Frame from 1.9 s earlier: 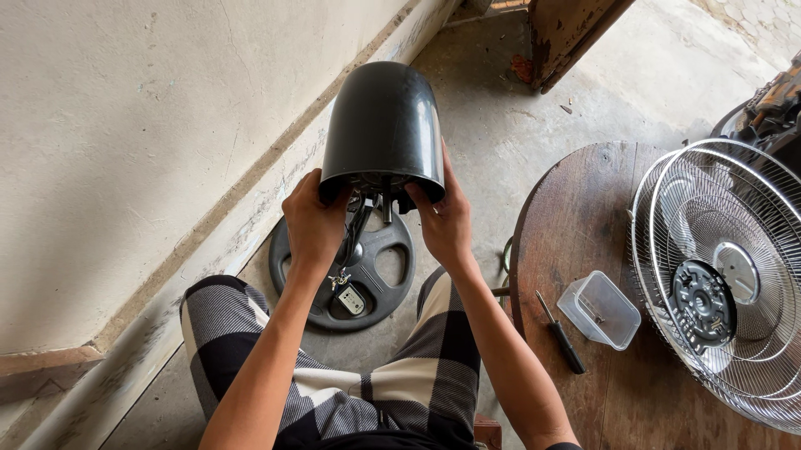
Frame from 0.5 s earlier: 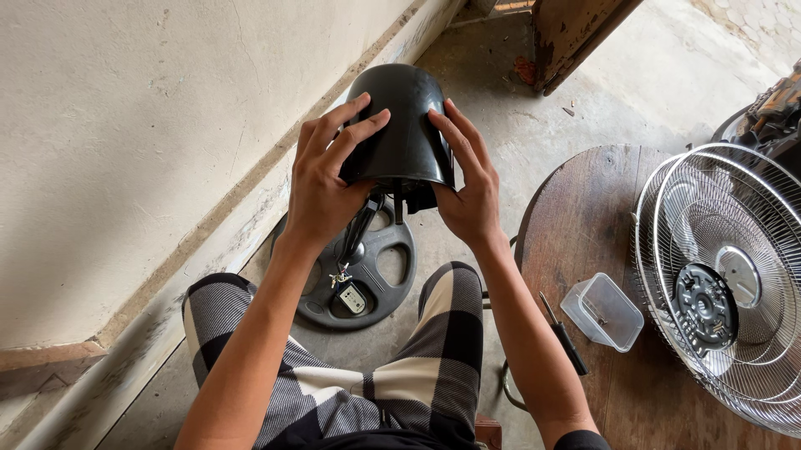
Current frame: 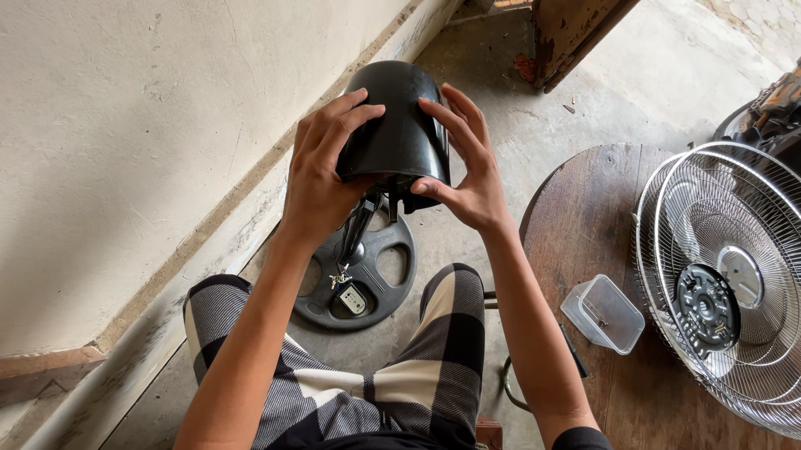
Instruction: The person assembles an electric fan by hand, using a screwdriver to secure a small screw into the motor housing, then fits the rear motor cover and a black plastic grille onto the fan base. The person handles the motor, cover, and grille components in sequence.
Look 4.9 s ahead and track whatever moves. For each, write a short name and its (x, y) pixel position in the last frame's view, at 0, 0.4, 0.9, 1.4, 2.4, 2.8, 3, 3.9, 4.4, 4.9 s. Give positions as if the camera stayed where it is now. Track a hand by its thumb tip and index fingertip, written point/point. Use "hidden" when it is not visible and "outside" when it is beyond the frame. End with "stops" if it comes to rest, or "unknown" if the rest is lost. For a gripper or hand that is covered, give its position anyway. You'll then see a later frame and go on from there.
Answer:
black dome-shaped motor cover: (394, 122) (393, 119) (391, 123) (385, 124) (389, 130) (389, 129) (390, 133) (407, 139) stops
left hand: (395, 181)/(380, 112) (400, 179)/(365, 96) (393, 187)/(353, 105) (366, 178)/(335, 129) (402, 236)/(324, 152) (403, 230)/(326, 158) (402, 232)/(325, 159) (407, 246)/(360, 193) (526, 299)/(523, 260) (661, 366)/(676, 324)
right hand: (407, 192)/(425, 104) (411, 170)/(423, 101) (419, 179)/(429, 100) (414, 176)/(442, 105) (427, 187)/(452, 131) (427, 186)/(448, 125) (427, 186)/(448, 126) (448, 245)/(471, 188) (556, 324)/(589, 275) (680, 386)/(728, 353)

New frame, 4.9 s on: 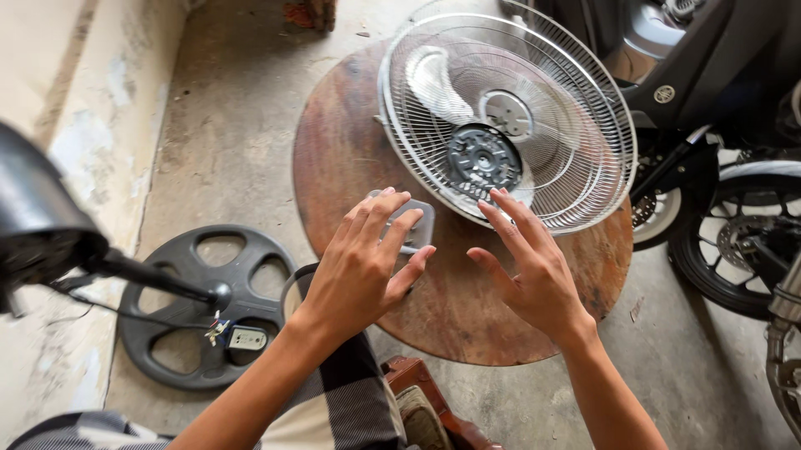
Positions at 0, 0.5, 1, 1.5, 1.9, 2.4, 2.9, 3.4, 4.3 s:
round black perforated plastic grille: (483, 159) (483, 159) (483, 159) (483, 159) (501, 158) (505, 129) (379, 210) (265, 323) (218, 356)
left hand: (427, 253)/(415, 209) (479, 198)/(468, 164) (482, 187)/(469, 144) (481, 197)/(469, 150) (480, 180)/(468, 148) (460, 135)/(468, 106) (329, 232)/(308, 193) (212, 339)/(216, 318) (164, 377)/(173, 359)
right hand: (472, 254)/(483, 202) (518, 213)/(522, 182) (517, 200)/(521, 170) (517, 199)/(523, 173) (523, 199)/(527, 172) (523, 183)/(555, 135) (439, 226)/(453, 174) (336, 293)/(329, 262) (290, 310)/(277, 314)

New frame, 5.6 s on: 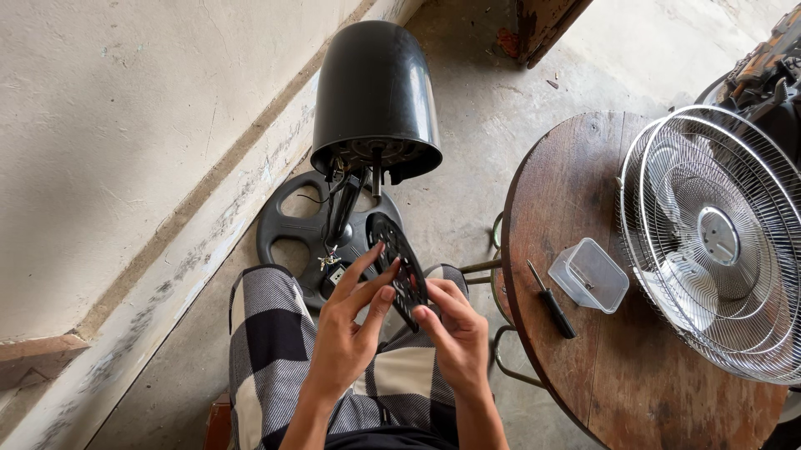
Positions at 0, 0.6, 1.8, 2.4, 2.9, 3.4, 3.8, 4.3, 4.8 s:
round black perforated plastic grille: (398, 267) (392, 263) (384, 229) (381, 183) (382, 178) (377, 174) (377, 170) (386, 167) (382, 159)
left hand: (389, 292)/(398, 273) (361, 285)/(374, 298) (346, 241)/(348, 221) (342, 190)/(338, 165) (343, 183)/(338, 161) (340, 178)/(321, 159) (345, 180)/(315, 145) (379, 168)/(391, 123) (387, 149)/(391, 107)
right hand: (416, 312)/(416, 280) (398, 306)/(404, 276) (421, 251)/(429, 233) (416, 207)/(426, 194) (411, 202)/(420, 189) (412, 191)/(433, 171) (414, 182)/(439, 163) (415, 178)/(441, 159) (423, 159)/(430, 133)

